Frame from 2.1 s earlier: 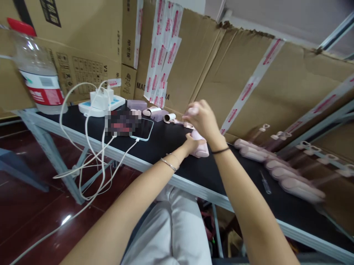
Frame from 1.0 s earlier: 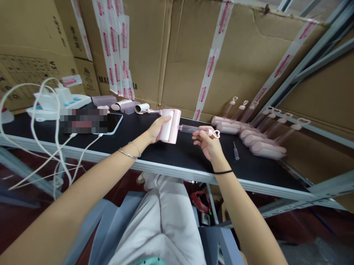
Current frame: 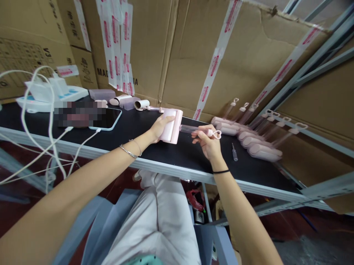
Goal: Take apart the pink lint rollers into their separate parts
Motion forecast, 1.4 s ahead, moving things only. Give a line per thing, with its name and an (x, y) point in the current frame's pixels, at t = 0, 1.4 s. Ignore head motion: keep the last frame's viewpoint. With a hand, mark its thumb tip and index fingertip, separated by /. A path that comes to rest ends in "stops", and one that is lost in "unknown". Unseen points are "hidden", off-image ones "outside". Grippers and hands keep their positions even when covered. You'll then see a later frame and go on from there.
left hand: (176, 117)/(176, 117) (170, 119)/(168, 114)
right hand: (199, 132)/(202, 129) (201, 111)/(202, 103)

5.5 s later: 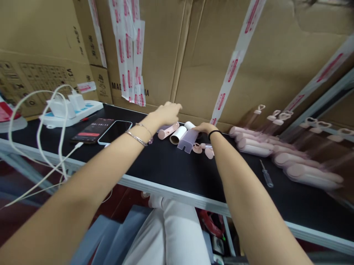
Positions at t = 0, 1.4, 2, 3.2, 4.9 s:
white adhesive roll: (189, 127) (213, 120) (228, 125) (210, 129) (188, 115)
translucent purple roller cover: (188, 140) (200, 149) stops
round pink end cap: (197, 149) (197, 149) hidden (192, 128) (179, 110)
round pink end cap: hidden hidden hidden (230, 128) (199, 120)
right hand: (190, 129)/(197, 130) (224, 120)/(227, 119) (245, 121)/(236, 123) (227, 123)/(235, 120) unknown

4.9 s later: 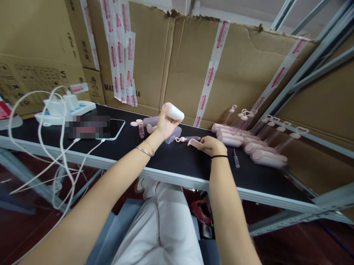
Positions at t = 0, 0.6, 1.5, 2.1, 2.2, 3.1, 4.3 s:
white adhesive roll: (174, 113) (184, 125) (182, 128) (177, 125) (176, 123) (174, 115) (170, 114)
pink roller bracket: hidden (192, 117) (192, 120) (184, 118) (181, 117) (180, 116) (175, 115)
round pink end cap: (166, 109) (183, 120) hidden hidden hidden hidden hidden
left hand: (165, 105)/(173, 107) (174, 111)/(191, 122) (184, 114)/(188, 121) (178, 111)/(176, 109) (174, 110)/(172, 106) unknown

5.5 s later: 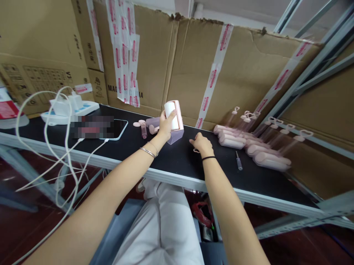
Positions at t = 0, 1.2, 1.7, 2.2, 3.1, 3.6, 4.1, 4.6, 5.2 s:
white adhesive roll: hidden (168, 119) (173, 117) (204, 125) hidden hidden (241, 155) (241, 155) (203, 126)
white adhesive roll: (161, 131) (161, 131) (161, 131) (161, 131) (161, 131) (161, 131) (161, 131) (161, 131) (169, 136)
pink roller bracket: hidden (175, 121) (179, 119) (207, 119) hidden hidden (244, 160) (244, 160) (210, 133)
translucent purple roller cover: (176, 136) (176, 136) (176, 136) (176, 136) (179, 132) (179, 133) (183, 133) (181, 133) (190, 119)
translucent pink handle with loop: (196, 147) (187, 125) (191, 122) (235, 115) (249, 131) (255, 133) (254, 178) (252, 175) (220, 144)
right hand: (191, 137)/(195, 137) (189, 130)/(188, 124) (194, 123)/(195, 115) (216, 118)/(216, 122) (238, 140)/(241, 137) (233, 130)/(256, 128) (195, 139)/(193, 128) (251, 177)/(258, 171) (229, 145)/(220, 145)

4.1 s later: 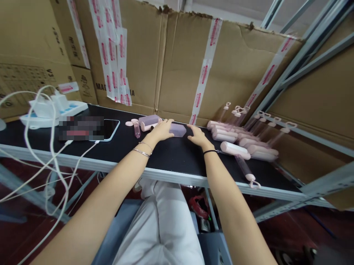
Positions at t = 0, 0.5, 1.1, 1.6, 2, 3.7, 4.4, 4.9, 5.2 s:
white adhesive roll: (233, 149) (233, 149) (196, 122) (181, 109) (211, 130) hidden hidden hidden hidden
white adhesive roll: (155, 128) (155, 128) (162, 133) (169, 136) (174, 139) (181, 125) (177, 126) (187, 126) (184, 133)
pink roller bracket: (237, 153) (237, 153) (203, 129) (189, 109) (215, 127) hidden hidden hidden hidden
translucent purple roller cover: (177, 130) (172, 130) (172, 114) (159, 103) (199, 130) hidden hidden hidden hidden
translucent pink handle with loop: (246, 170) (244, 168) (213, 139) (207, 108) (233, 112) hidden hidden hidden hidden
round pink end cap: (135, 121) (135, 121) (135, 121) (135, 121) (135, 121) hidden (167, 123) (181, 118) (181, 125)
round pink end cap: (129, 124) (129, 124) (129, 124) (129, 124) (129, 124) (129, 124) (129, 124) (146, 119) (157, 117)
left hand: (173, 135)/(174, 121) (173, 135)/(173, 123) (185, 125)/(187, 115) (184, 118)/(179, 107) (179, 135)/(180, 119) (143, 114)/(144, 113) (169, 119)/(173, 120) (144, 117)/(144, 111) (139, 126)/(138, 124)
right hand: (189, 136)/(187, 125) (244, 169)/(250, 163) (221, 140)/(214, 140) (229, 114)/(210, 113) (216, 121)/(220, 123) (179, 131)/(182, 123) (177, 132)/(178, 122) (183, 131)/(188, 125) (182, 135)/(185, 136)

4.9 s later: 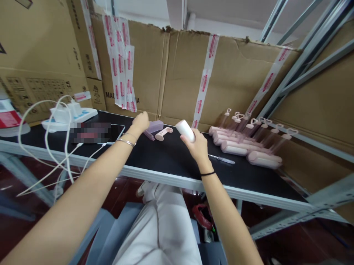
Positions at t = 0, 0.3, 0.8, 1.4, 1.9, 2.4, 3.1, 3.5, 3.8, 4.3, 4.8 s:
white adhesive roll: (186, 132) (184, 138) (197, 134) (225, 142) (200, 133) (187, 128) (191, 128) (195, 130) (176, 138) (185, 126) (181, 129)
pink roller bracket: (164, 133) (164, 133) (164, 133) (164, 133) (164, 133) (164, 133) (164, 133) (166, 133) (167, 134) (185, 128) (168, 118)
round pink end cap: (181, 124) (180, 131) hidden hidden hidden (194, 128) (200, 125) (203, 125) (172, 131) hidden hidden
round pink end cap: (150, 125) (159, 123) (176, 119) (180, 127) (184, 135) (178, 127) hidden hidden hidden hidden hidden
left hand: (147, 123)/(147, 118) (142, 131)/(141, 130) (155, 122)/(156, 119) (202, 146)/(203, 143) (189, 143)/(189, 124) (177, 122)/(181, 118) (179, 126)/(180, 121) (173, 139)/(170, 130) (168, 137)/(166, 135) (180, 131)/(180, 127) (171, 122)/(172, 123)
right hand: (181, 137)/(187, 131) (181, 141)/(185, 141) (194, 133)/(195, 137) (228, 140)/(223, 143) (196, 132)/(199, 130) (190, 124)/(184, 124) (189, 125)/(186, 126) (193, 126)/(189, 131) (176, 133)/(177, 138) (181, 130)/(185, 128) (177, 132)/(181, 127)

